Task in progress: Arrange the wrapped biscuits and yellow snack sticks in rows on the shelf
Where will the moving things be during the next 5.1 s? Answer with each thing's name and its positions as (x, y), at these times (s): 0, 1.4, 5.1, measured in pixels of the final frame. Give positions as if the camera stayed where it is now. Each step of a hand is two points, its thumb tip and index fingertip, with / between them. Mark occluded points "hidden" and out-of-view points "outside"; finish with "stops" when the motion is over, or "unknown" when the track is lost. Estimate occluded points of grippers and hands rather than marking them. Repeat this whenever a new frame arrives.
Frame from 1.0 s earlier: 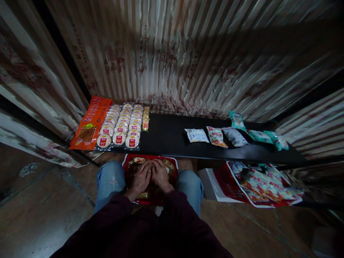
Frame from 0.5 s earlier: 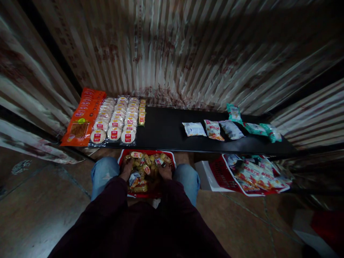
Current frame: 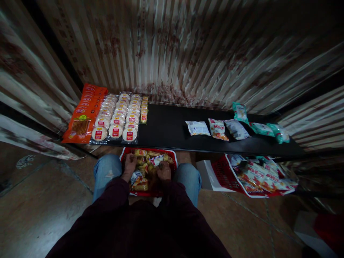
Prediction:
left hand: (135, 159)/(135, 156) (146, 163)/(145, 158) unknown
right hand: (158, 168)/(159, 164) (159, 167)/(162, 163) (151, 171)/(152, 162)

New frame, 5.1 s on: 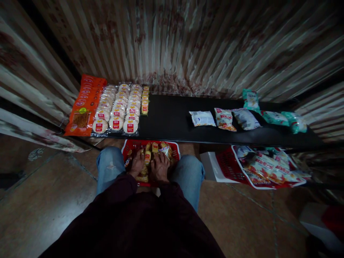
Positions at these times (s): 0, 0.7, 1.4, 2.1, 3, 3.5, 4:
yellow snack stick with red label: hidden hidden hidden hidden (148, 160) (152, 156) (153, 154)
right hand: (154, 162)/(154, 154) (153, 166)/(151, 159) (152, 167)/(148, 160) (148, 168)/(146, 163) (150, 162)/(148, 159) (157, 158)/(154, 157) (156, 157)/(155, 152)

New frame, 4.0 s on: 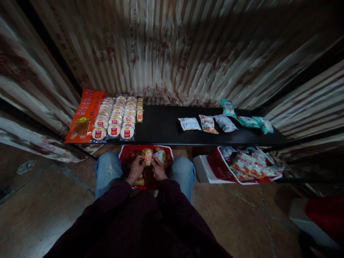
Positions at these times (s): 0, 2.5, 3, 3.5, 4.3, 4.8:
yellow snack stick with red label: (148, 158) (147, 153) (151, 152) (149, 143) (144, 129) (143, 125)
left hand: (144, 161)/(144, 160) (146, 155)/(146, 155) (147, 156)/(147, 155) (146, 152)/(147, 148) (143, 139)/(144, 133) (144, 135)/(144, 129)
right hand: (151, 160)/(150, 156) (150, 158)/(148, 155) (150, 159)/(152, 153) (151, 149)/(153, 143) (147, 135)/(147, 130) (145, 130)/(146, 125)

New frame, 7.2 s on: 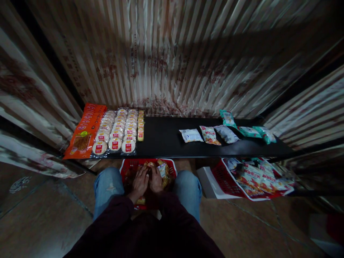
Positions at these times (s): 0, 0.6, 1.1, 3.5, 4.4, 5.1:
yellow snack stick with red label: hidden (148, 167) (147, 167) (148, 169) (148, 155) (145, 147)
left hand: (147, 176)/(149, 169) (146, 181)/(147, 169) (149, 178)/(147, 171) (147, 178)/(147, 171) (147, 167)/(147, 159) (144, 156)/(144, 148)

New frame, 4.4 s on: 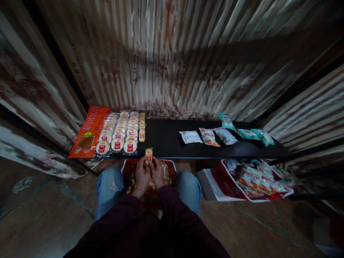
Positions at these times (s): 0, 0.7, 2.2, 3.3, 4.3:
yellow snack stick with red label: (149, 156) (146, 147) (142, 140) stops
left hand: (148, 166)/(148, 158) (145, 156)/(145, 148) (144, 147)/(144, 142) (144, 148)/(144, 143) (146, 180)/(149, 177)
right hand: (151, 162)/(150, 157) (148, 154)/(147, 148) (146, 147)/(145, 141) (146, 148)/(144, 140) (150, 179)/(146, 173)

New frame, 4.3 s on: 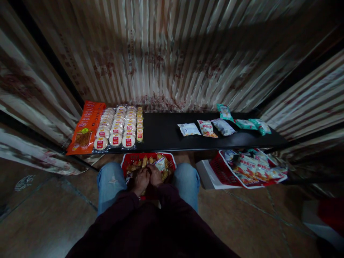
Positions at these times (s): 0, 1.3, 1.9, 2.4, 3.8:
yellow snack stick with red label: hidden (143, 163) (143, 164) (141, 167) (143, 171)
left hand: (146, 173)/(148, 170) (141, 168)/(143, 166) (142, 168)/(142, 167) unknown

